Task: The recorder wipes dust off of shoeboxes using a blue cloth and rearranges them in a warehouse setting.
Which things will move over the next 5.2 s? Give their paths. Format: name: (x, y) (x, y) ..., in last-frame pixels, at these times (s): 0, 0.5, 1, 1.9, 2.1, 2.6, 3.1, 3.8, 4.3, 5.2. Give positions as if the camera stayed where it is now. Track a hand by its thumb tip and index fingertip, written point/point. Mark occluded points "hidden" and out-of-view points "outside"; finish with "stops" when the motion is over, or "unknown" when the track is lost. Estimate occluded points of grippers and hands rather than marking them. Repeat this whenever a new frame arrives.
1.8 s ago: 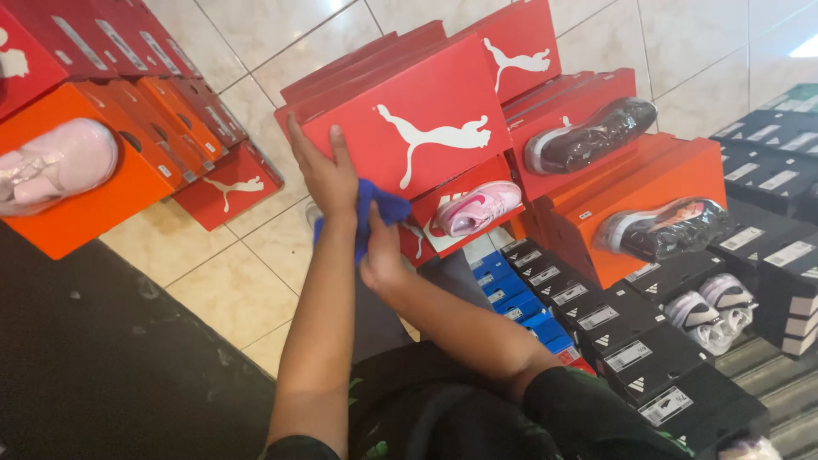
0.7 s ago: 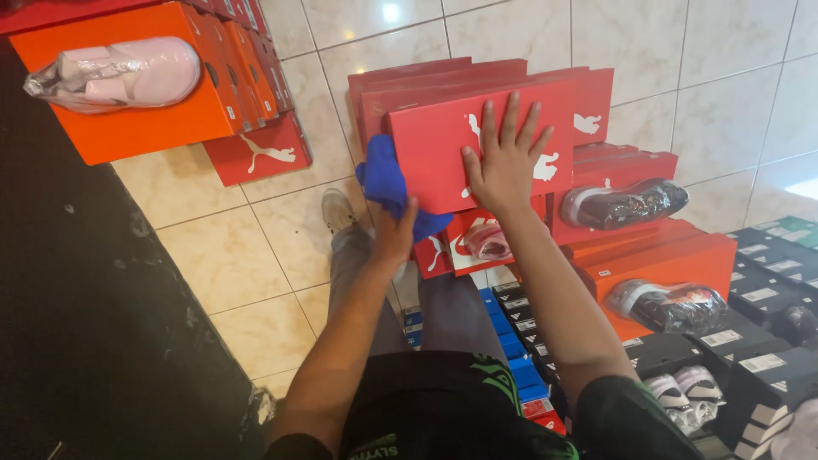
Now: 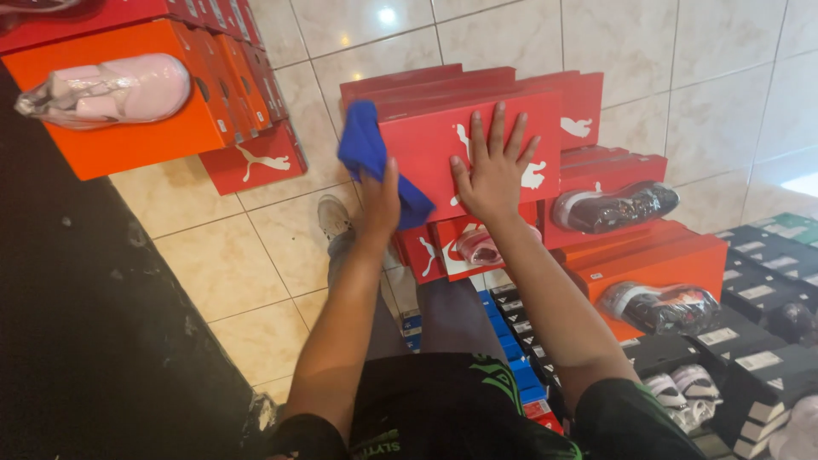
blue cloth: (374, 160) (352, 166) (333, 170) (506, 279) (506, 279) (489, 299) (461, 252) (421, 250) (413, 254) (494, 239)
red Puma shoebox: (470, 157) (451, 166) (479, 170) (477, 248) (470, 238) (463, 239) (459, 217) (462, 225) (464, 223) (458, 215)
left hand: (392, 162)/(376, 148) (382, 165)/(367, 151) (343, 189)/(331, 167) (465, 296)/(459, 280) (375, 247)/(357, 232) (387, 256)/(391, 235) (383, 253)/(388, 233) (380, 256)/(384, 236) (373, 252)/(380, 233) (377, 242)/(382, 232)
right hand: (451, 156)/(475, 113) (475, 153)/(498, 115) (638, 190)/(618, 153) (532, 291)/(555, 260) (506, 307)/(508, 274) (482, 277)/(497, 231) (431, 255)/(440, 214) (410, 287)/(393, 250) (400, 288)/(383, 247) (460, 256)/(479, 212)

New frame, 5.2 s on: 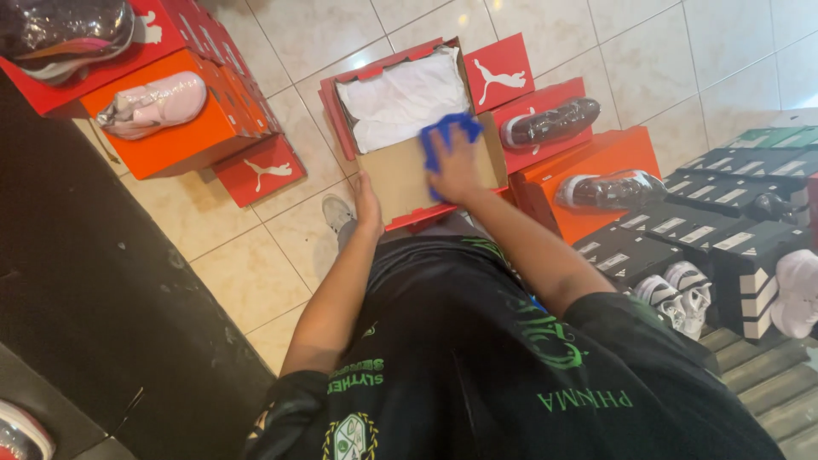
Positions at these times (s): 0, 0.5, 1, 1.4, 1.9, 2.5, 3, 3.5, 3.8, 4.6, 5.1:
blue cloth: (450, 151) (461, 138) (450, 131) (517, 122) (475, 130) (423, 170) (317, 277) (308, 216) (302, 197) (343, 230) (426, 244)
red Puma shoebox: (415, 134) (415, 133) (421, 129) (399, 99) (407, 105) (351, 142) (243, 243) (253, 194) (258, 176) (264, 156) (264, 156)
left hand: (360, 171)/(366, 171) (361, 160)/(363, 161) (358, 160)/(373, 162) (342, 124)/(342, 131) (370, 131)/(352, 123) (301, 169)/(289, 155) (206, 268)/(214, 264) (223, 210)/(221, 209) (233, 193)/(226, 190) (267, 216)/(259, 214) (361, 221)/(362, 213)
right hand: (428, 173)/(432, 131) (448, 160)/(448, 118) (452, 152)/(442, 103) (514, 93)/(503, 92) (461, 108)/(473, 106) (413, 152)/(417, 142) (306, 273)/(310, 243) (300, 205)/(308, 192) (294, 186)/(307, 170) (333, 210)/(342, 209) (426, 228)/(415, 213)

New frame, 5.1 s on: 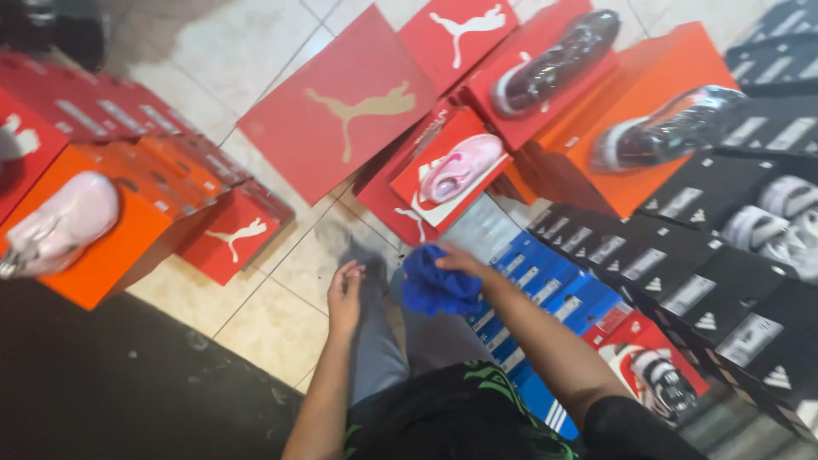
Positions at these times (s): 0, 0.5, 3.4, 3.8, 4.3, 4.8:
blue cloth: (438, 281) (517, 157) outside (426, 75) (443, 52) outside
red Puma shoebox: (460, 28) (460, 28) outside (325, 105) (319, 113) (321, 88)
left hand: (355, 271)/(354, 260) (432, 169)/(435, 156) outside (271, 172)/(245, 178) (222, 177)/(257, 164) (227, 140)/(212, 134)
right hand: (431, 263)/(414, 244) (521, 139)/(505, 113) outside (398, 68)/(400, 40) (403, 34)/(401, 26) outside

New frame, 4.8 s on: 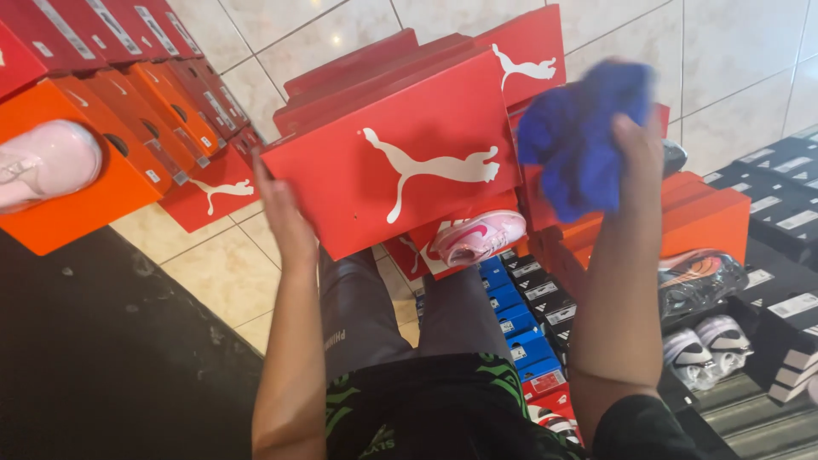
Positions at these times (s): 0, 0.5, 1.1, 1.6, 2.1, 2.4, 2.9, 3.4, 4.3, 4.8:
blue cloth: (584, 134) (346, 163) (300, 145) (284, 136) (414, 118) (297, 186) (297, 174) (370, 105) (309, 191) (348, 111)
left hand: (276, 180)/(254, 151) (270, 173)/(251, 145) (276, 172)/(261, 146) (242, 208)/(247, 190) (239, 210)/(242, 188) (238, 207)/(243, 183) (239, 213)/(241, 190) (261, 203)/(262, 180) (231, 210)/(230, 184) (280, 198)/(266, 171)
right hand: (601, 105)/(626, 69) (332, 221)/(319, 175) (276, 211)/(268, 146) (285, 202)/(251, 139) (385, 156)/(408, 93) (298, 246)/(270, 200) (308, 235)/(264, 189) (357, 157)/(354, 91) (313, 251)/(283, 207) (339, 171)/(321, 101)

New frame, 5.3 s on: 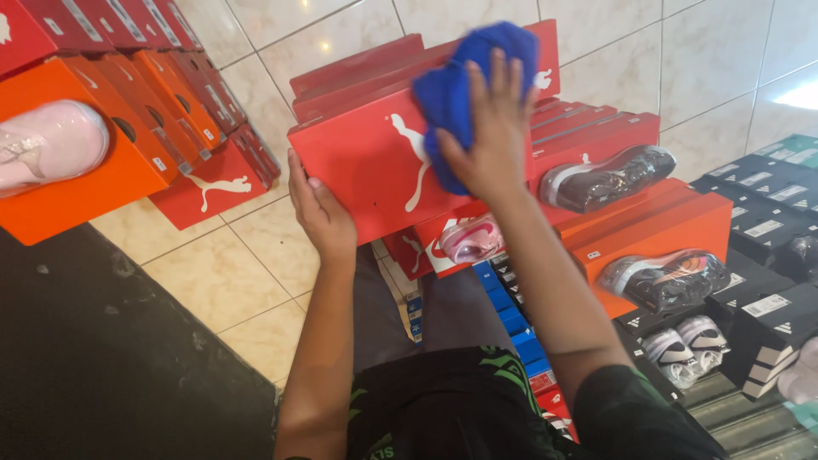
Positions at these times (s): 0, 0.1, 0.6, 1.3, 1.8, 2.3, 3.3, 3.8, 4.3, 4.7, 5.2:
blue cloth: (473, 96) (423, 93) (499, 96) (480, 95) (426, 143) (402, 161) (307, 137) (333, 117) (461, 58) (296, 133) (432, 68)
left hand: (311, 182)/(290, 155) (315, 179)/(287, 154) (319, 178)/(290, 151) (315, 178)/(289, 153) (271, 201)/(299, 148) (272, 175)/(274, 146) (347, 155)/(259, 152) (338, 151)/(288, 136) (335, 150)/(294, 139) (336, 152)/(294, 141) (340, 145)/(297, 135)
right hand: (437, 133)/(471, 62) (394, 142)/(413, 73) (466, 131)/(506, 59) (458, 127)/(488, 57) (413, 194)/(404, 133) (394, 216)/(384, 160) (271, 152)/(289, 124) (291, 120)/(327, 111) (441, 48)/(455, 63) (254, 131)/(289, 121) (391, 73)/(440, 78)

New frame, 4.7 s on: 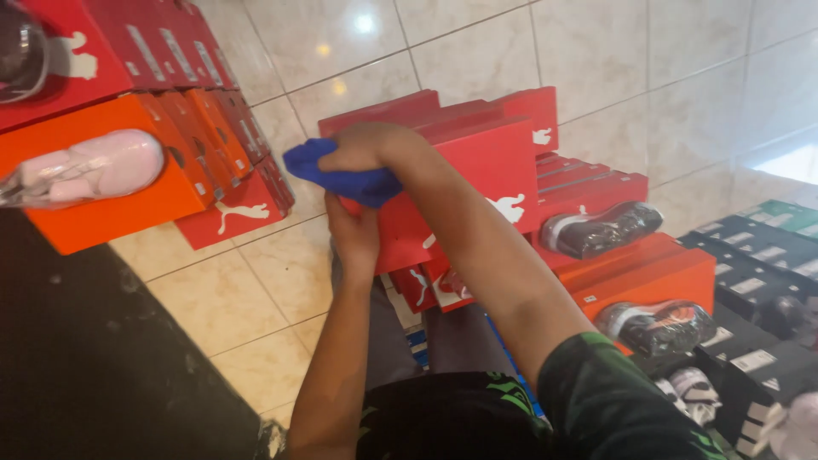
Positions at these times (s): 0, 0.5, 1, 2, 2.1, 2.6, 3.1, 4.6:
blue cloth: (341, 171) (464, 127) (428, 138) (477, 123) (437, 134) (444, 136) (345, 170) (534, 133)
left hand: (369, 189)/(331, 177) (374, 183)/(335, 172) (371, 183)/(332, 173) (371, 184)/(331, 171) (371, 183)/(331, 170) (373, 182)/(314, 166) stops
right hand: (310, 167)/(333, 160) (432, 130)/(467, 134) (392, 141)/(431, 141) (446, 123)/(484, 119) (400, 146)/(441, 136) (410, 134)/(440, 131) (311, 167)/(342, 160) (538, 137)/(558, 97)

